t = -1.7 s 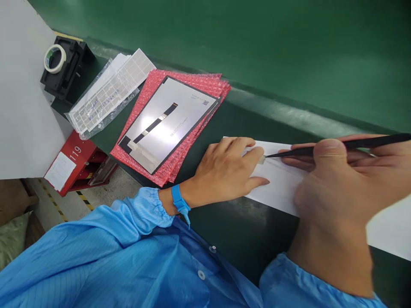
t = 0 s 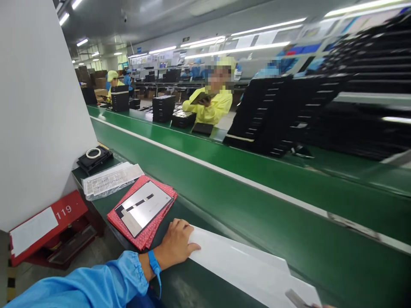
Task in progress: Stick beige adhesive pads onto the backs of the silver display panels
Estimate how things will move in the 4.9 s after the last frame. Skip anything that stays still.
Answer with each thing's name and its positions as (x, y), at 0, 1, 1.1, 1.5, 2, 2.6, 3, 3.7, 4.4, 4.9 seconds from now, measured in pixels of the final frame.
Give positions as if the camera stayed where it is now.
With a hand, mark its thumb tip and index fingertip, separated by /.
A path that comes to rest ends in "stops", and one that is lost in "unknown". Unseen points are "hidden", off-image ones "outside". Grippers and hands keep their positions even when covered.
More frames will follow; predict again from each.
left hand: (202, 250)/(194, 235) (219, 279)/(222, 263) (219, 280)/(222, 266) (213, 266)/(215, 265) (214, 264)/(216, 267) (215, 265)/(217, 270) (215, 265)/(216, 270) (217, 269)/(219, 273) stops

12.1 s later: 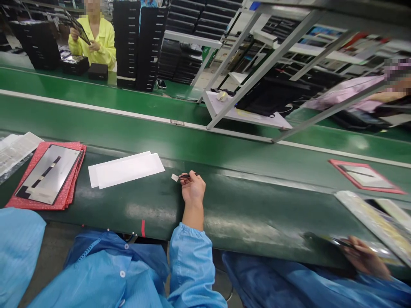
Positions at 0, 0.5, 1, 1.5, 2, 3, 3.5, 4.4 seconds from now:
black tweezers: (187, 176) (186, 175) (185, 174) (185, 175) (184, 174) (188, 182) (188, 179) (183, 194)
right hand: (191, 169)/(188, 172) (190, 170)/(187, 171) (190, 168)/(186, 170) (189, 169)/(186, 171) (188, 169)/(186, 171) (188, 180)/(195, 184) (189, 176)/(192, 178) (180, 191)/(188, 196)

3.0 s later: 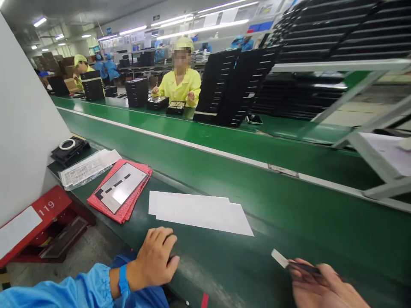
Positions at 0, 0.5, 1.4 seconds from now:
black tweezers: (310, 270) (309, 264) (294, 286)
white backing sheets: (199, 212) (207, 209) (195, 197)
left hand: (175, 258)/(175, 243) (177, 206)/(167, 195) (164, 203)/(161, 200)
right hand: (309, 267)/(329, 284) (314, 261)/(320, 268) (289, 279)/(305, 297)

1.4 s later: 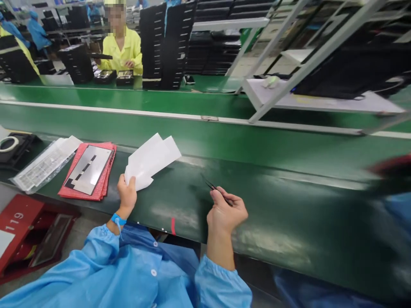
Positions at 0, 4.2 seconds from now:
black tweezers: (220, 193) (211, 217)
left hand: (134, 175)/(132, 174) (181, 226)/(172, 216)
right hand: (216, 190)/(226, 197) (210, 217)/(217, 222)

